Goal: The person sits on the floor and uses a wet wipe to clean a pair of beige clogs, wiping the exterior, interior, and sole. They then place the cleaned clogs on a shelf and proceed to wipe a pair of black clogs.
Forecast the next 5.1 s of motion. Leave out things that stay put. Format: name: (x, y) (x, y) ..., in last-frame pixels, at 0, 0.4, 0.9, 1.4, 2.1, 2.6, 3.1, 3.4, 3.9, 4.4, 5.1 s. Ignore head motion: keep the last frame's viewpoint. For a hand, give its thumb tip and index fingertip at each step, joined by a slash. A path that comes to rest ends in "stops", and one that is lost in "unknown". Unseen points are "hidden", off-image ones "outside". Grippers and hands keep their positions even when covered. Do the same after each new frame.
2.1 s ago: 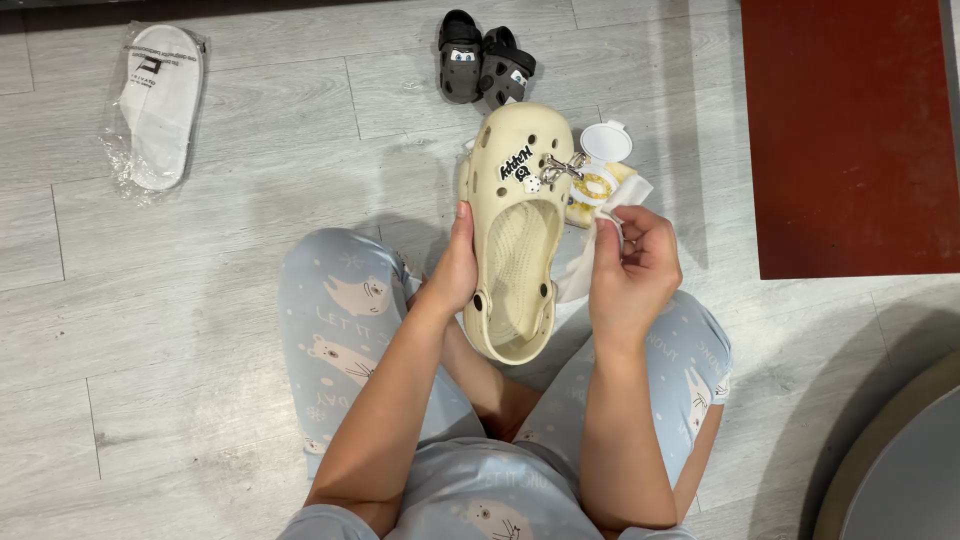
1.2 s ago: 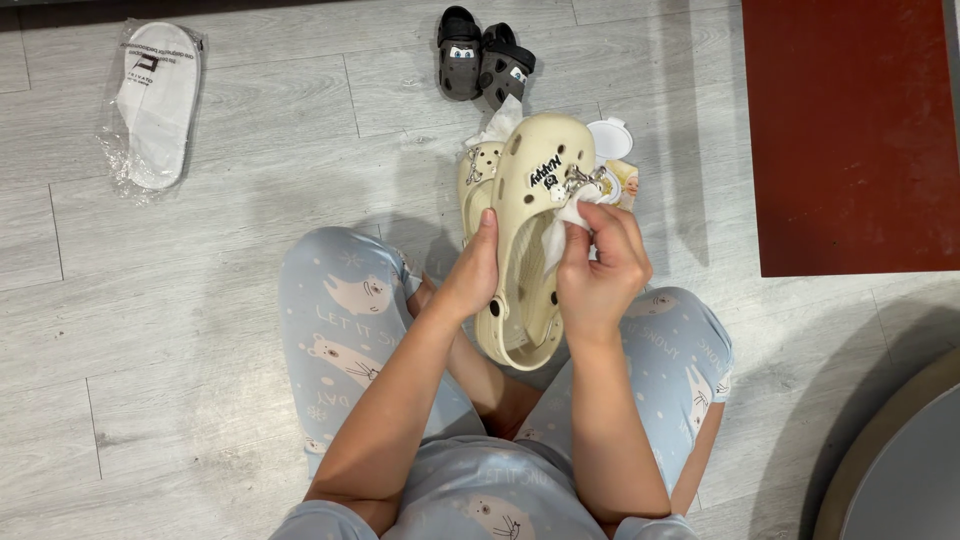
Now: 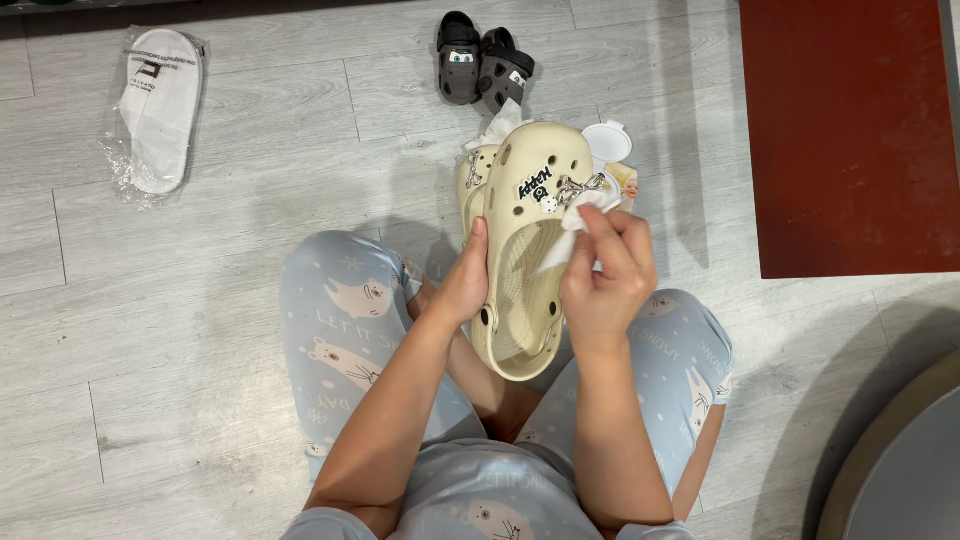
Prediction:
beige clog with charms: (533, 245) (528, 243) (519, 227) (521, 241) (511, 226) (504, 210) (522, 240) (519, 245) (524, 260) stops
white wet wipe: (581, 219) (558, 224) (572, 224) (551, 222) (570, 199) (503, 248) (600, 184) (550, 207) (570, 195) (590, 185) (591, 191)
left hand: (475, 220)/(518, 214) (471, 220)/(515, 213) (459, 212)/(508, 199) (479, 222)/(525, 212) (475, 205)/(499, 239) (457, 197)/(502, 216) (468, 215)/(508, 207) (462, 220)/(509, 210) (477, 228)/(522, 230) (488, 232)/(529, 252) (513, 241)/(514, 256)
right hand: (588, 236)/(586, 208) (564, 239)/(562, 213) (574, 239)/(580, 216) (549, 236)/(556, 212) (568, 229)/(559, 209) (521, 280)/(498, 268) (594, 223)/(591, 195) (568, 230)/(551, 210) (586, 217)/(567, 198) (602, 216)/(584, 188) (598, 229)/(576, 207)

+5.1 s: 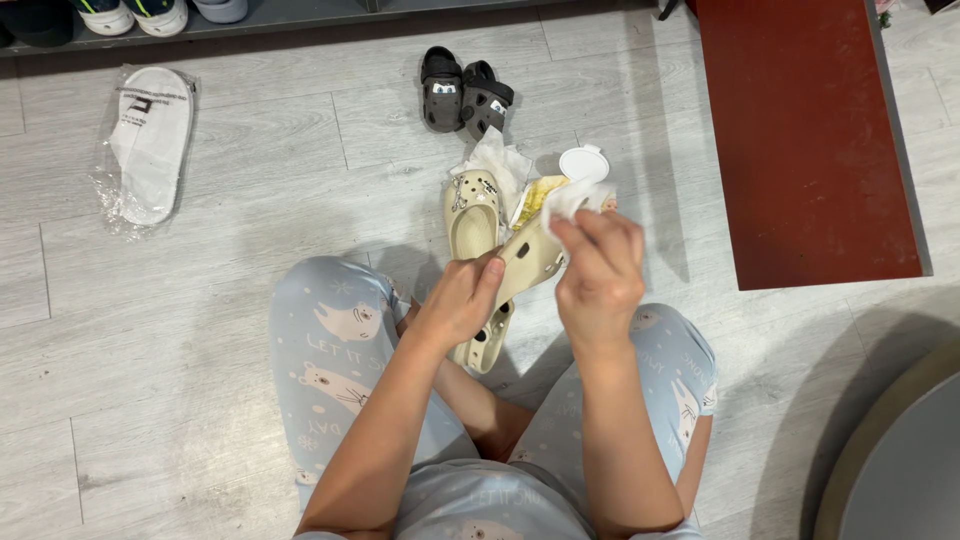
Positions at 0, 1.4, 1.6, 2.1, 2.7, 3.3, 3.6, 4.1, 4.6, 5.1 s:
white wet wipe: (571, 206) (578, 202) (577, 198) (561, 234) (547, 220) (554, 223) (562, 230) (540, 237) (559, 219) (611, 205)
left hand: (500, 256)/(502, 271) (498, 254)/(488, 236) (504, 258)/(490, 236) (477, 242)/(488, 265) (461, 241)/(504, 243) (468, 245)/(510, 252) (471, 242)/(509, 250) (459, 243)/(500, 250) (466, 249)/(510, 249) (470, 253)/(510, 261)
right hand: (580, 240)/(558, 220) (587, 237)/(574, 208) (574, 237)/(558, 208) (576, 263)/(562, 244) (546, 251)/(526, 225) (555, 256)/(532, 227) (583, 260)/(558, 243) (565, 265)/(535, 247) (563, 247)/(544, 212) (617, 233)/(601, 211)

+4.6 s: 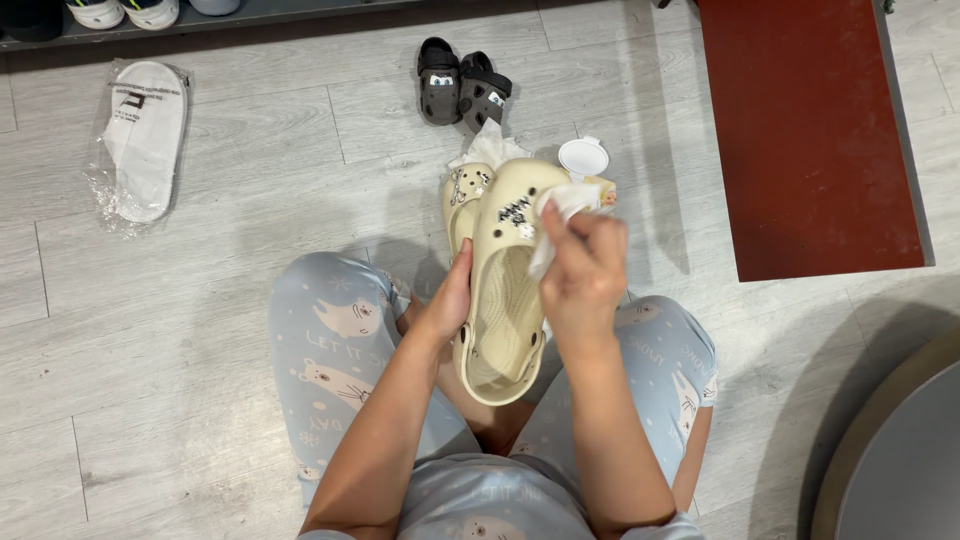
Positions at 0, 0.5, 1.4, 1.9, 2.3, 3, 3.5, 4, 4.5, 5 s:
beige clog with charms: (510, 276) (509, 283) (502, 257) (498, 254) (508, 259) (506, 284) (499, 263) (490, 227) (476, 224) (477, 226)
white wet wipe: (561, 210) (614, 196) (609, 221) (527, 232) (543, 210) (570, 172) (576, 212) (563, 208) (519, 248) (522, 239)
left hand: (466, 240)/(511, 240) (470, 244)/(510, 253) (452, 223)/(500, 224) (443, 224)/(493, 221) (458, 230)/(502, 226) (464, 245)/(508, 251) (447, 227)/(493, 227) (432, 204)/(485, 202) (414, 206)/(466, 194) (415, 210)/(468, 198)
right hand: (565, 238)/(546, 202) (620, 224)/(604, 202) (609, 243)/(604, 226) (546, 271)/(518, 243) (553, 253)/(529, 223) (580, 219)/(546, 195) (569, 236)/(563, 220) (563, 246)/(554, 222) (539, 269)/(511, 251) (542, 261)/(516, 243)

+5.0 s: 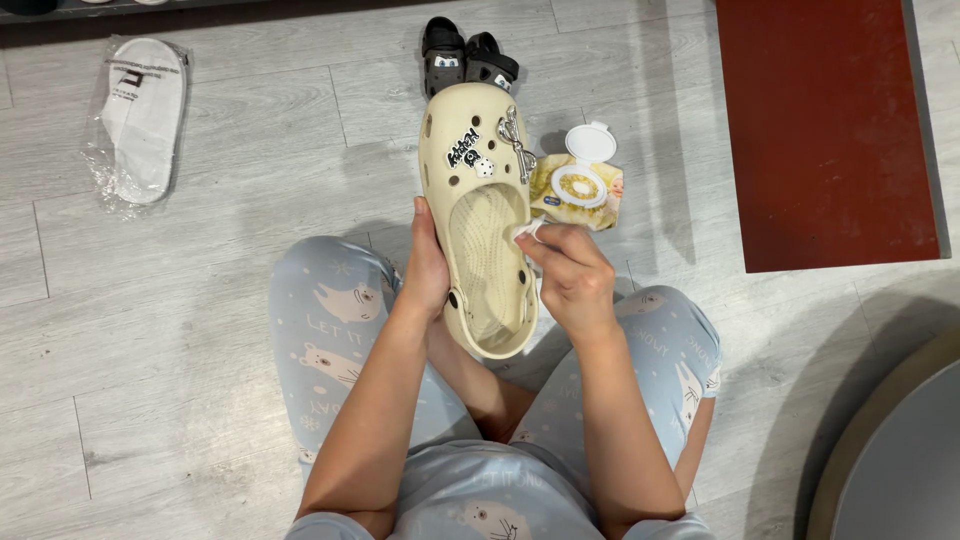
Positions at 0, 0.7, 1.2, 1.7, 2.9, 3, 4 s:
beige clog with charms: (482, 218) (463, 224) (470, 219) (450, 203) (486, 220) (488, 220) (500, 231)
white wet wipe: (528, 231) (516, 238) (518, 238) (569, 266) (513, 225) (517, 220) hidden
left hand: (419, 201)/(473, 189) (403, 207)/(452, 194) (407, 202)/(458, 187) (395, 197)/(448, 184) (435, 221)/(479, 204) (440, 223)/(481, 205) (458, 227)/(496, 219)
right hand: (548, 253)/(522, 236) (536, 253)/(511, 243) (542, 260)/(511, 247) (577, 253)/(569, 228) (516, 260)/(503, 227) (518, 255)/(507, 225) (512, 233)/(504, 224)

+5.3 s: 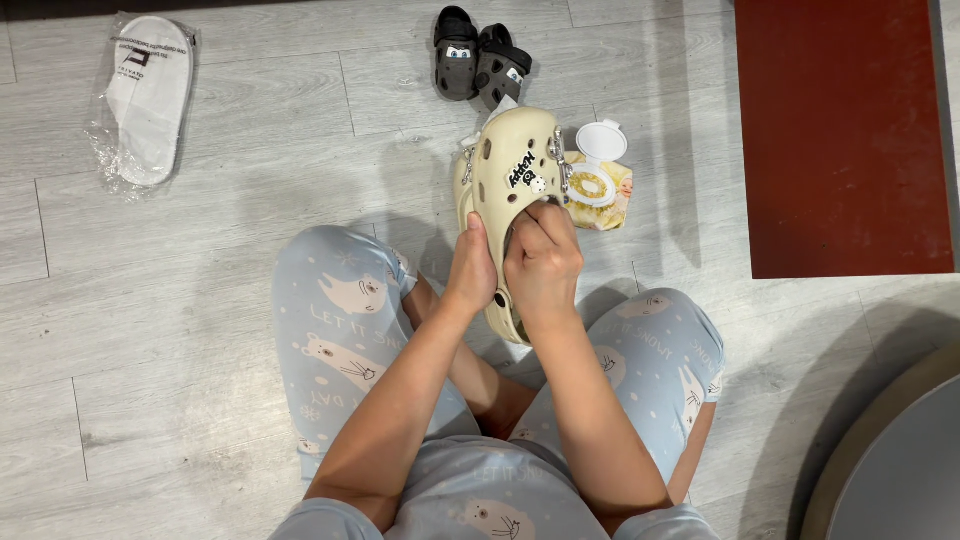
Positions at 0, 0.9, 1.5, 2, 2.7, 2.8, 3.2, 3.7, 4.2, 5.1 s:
beige clog with charms: (511, 222) (506, 220) (507, 222) (507, 221) (492, 204) (495, 207) (516, 219) (525, 231) (514, 231) (515, 233)
white wet wipe: hidden (516, 223) (512, 228) (532, 220) (630, 250) (635, 250) (517, 219) (511, 216) (506, 213) (520, 205)
left hand: (470, 214)/(514, 215) (465, 216)/(501, 212) (466, 216)/(504, 211) (459, 212)/(500, 210) (434, 182)/(496, 175) (437, 185)/(495, 180) (457, 194)/(509, 193) (476, 198)/(519, 196) (460, 199)/(506, 199) (466, 203)/(509, 200)
right hand: (524, 225)/(514, 215) (529, 225)/(520, 209) (527, 227)/(514, 209) (541, 236)/(527, 214) (659, 232)/(629, 220) (667, 229)/(638, 214) (520, 261)/(519, 225) (521, 252)/(507, 202) (509, 267)/(499, 199) (508, 264)/(505, 204)

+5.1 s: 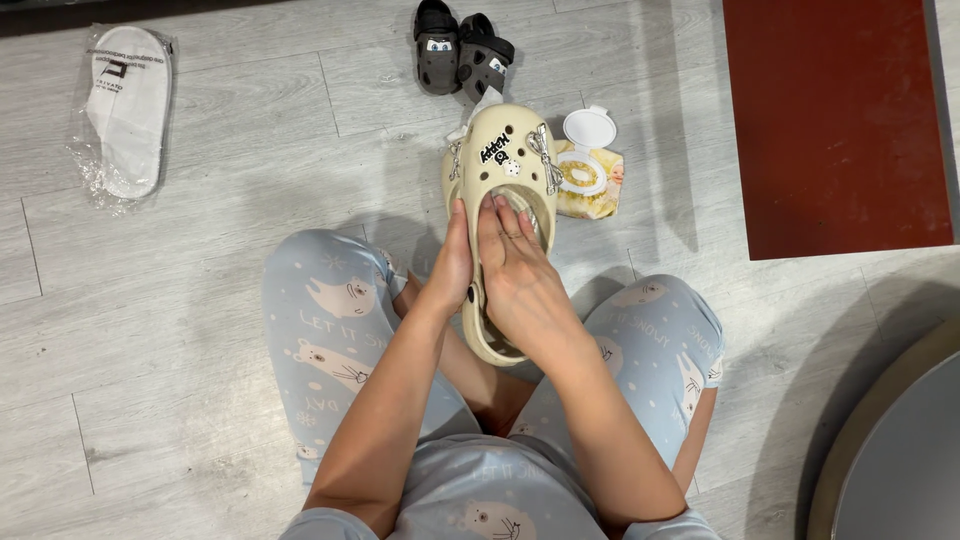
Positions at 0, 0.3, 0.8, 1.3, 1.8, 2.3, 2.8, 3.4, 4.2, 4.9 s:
beige clog with charms: (507, 229) (509, 233) (496, 209) (493, 210) (508, 224) (489, 207) (486, 208) (505, 216) (501, 213) (470, 191)
white wet wipe: (507, 202) (506, 220) (504, 245) (583, 240) (494, 217) (476, 258) (471, 236) (484, 227) (500, 217) (474, 245)
left hand: (455, 201)/(501, 195) (459, 205)/(500, 196) (438, 188)/(491, 186) (435, 189)/(490, 185) (451, 201)/(500, 195) (429, 193)/(479, 185) (427, 189)/(481, 182) (446, 199)/(495, 186) (448, 201)/(492, 190) (407, 182)/(457, 166)
right hand: (498, 263)/(492, 202) (504, 250)/(496, 189) (545, 281)/(525, 221) (604, 232)/(608, 210) (515, 248)/(496, 208) (492, 284)/(469, 265) (484, 263)/(465, 246) (497, 215)/(490, 195) (516, 228)/(509, 193) (493, 281)/(475, 260)

